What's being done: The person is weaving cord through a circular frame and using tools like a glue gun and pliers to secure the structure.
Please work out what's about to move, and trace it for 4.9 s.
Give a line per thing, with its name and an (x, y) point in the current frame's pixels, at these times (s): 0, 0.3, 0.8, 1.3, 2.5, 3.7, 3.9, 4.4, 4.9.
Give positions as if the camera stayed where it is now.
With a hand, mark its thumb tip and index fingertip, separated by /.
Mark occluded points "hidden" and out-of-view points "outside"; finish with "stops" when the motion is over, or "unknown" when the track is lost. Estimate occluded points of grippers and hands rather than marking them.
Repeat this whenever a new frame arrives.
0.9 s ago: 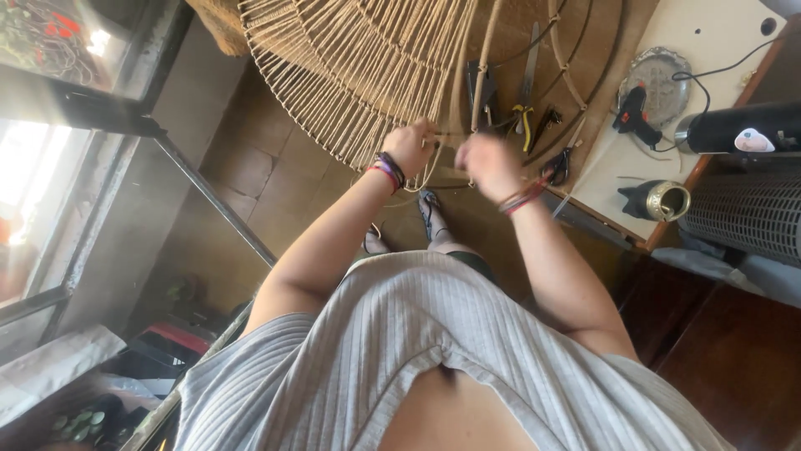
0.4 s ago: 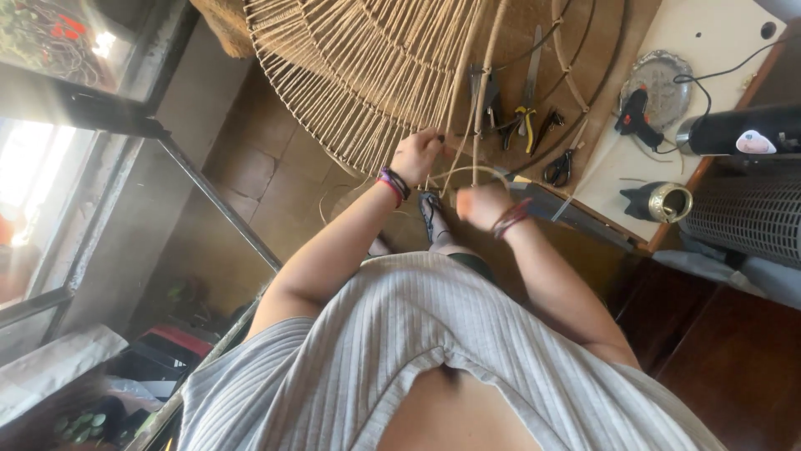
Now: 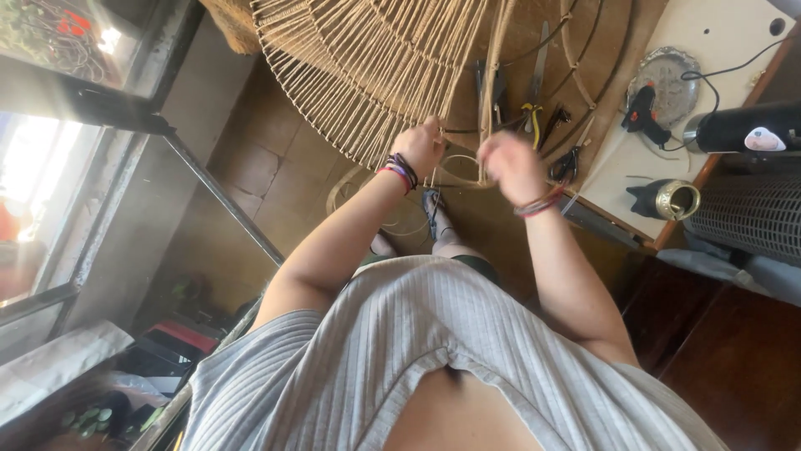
tan weaving cord: (468, 183) (489, 164) (486, 160) (495, 170) (468, 183) (469, 68) (460, 122) (516, 236) (459, 168)
left hand: (442, 145)/(435, 137) (457, 153)/(447, 138) (454, 160)/(446, 139) (458, 159)/(448, 138) (443, 136)/(458, 97) (460, 171)/(465, 134) (439, 186)/(439, 155) (436, 184)/(430, 182) (441, 167)/(443, 189)
right hand: (490, 159)/(479, 157) (499, 139)/(481, 137) (529, 135)/(508, 137) (516, 149)/(502, 135) (487, 196)/(478, 190) (496, 65)/(473, 47) (471, 141)/(459, 143) (459, 245)/(452, 250) (468, 229)/(465, 234)

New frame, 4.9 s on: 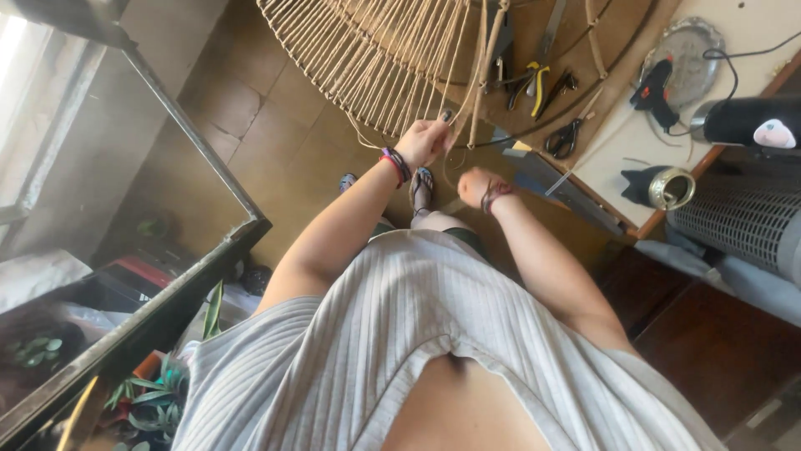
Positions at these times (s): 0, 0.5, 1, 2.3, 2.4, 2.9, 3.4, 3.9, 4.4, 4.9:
tan weaving cord: (462, 119) (459, 133) (462, 115) (498, 54) (482, 188) (507, 87) (475, 114) (491, 111) (503, 125) (483, 137)
left hand: (445, 114)/(445, 139) (442, 114)/(452, 115) (454, 114)/(446, 136) (440, 105)/(457, 119) (440, 109)/(457, 121) (432, 112)/(444, 122) (441, 141)/(427, 143) (448, 137)/(433, 140) stops
right hand: (463, 187)/(459, 192) (466, 8)/outside (491, 157)/(470, 166) (518, 90)/(503, 105) (457, 133)/(462, 144) (525, 53)/(579, 17) (484, 83)/(470, 80) (522, 57)/(500, 61) (520, 85)/(499, 77) (509, 94)/(494, 107)

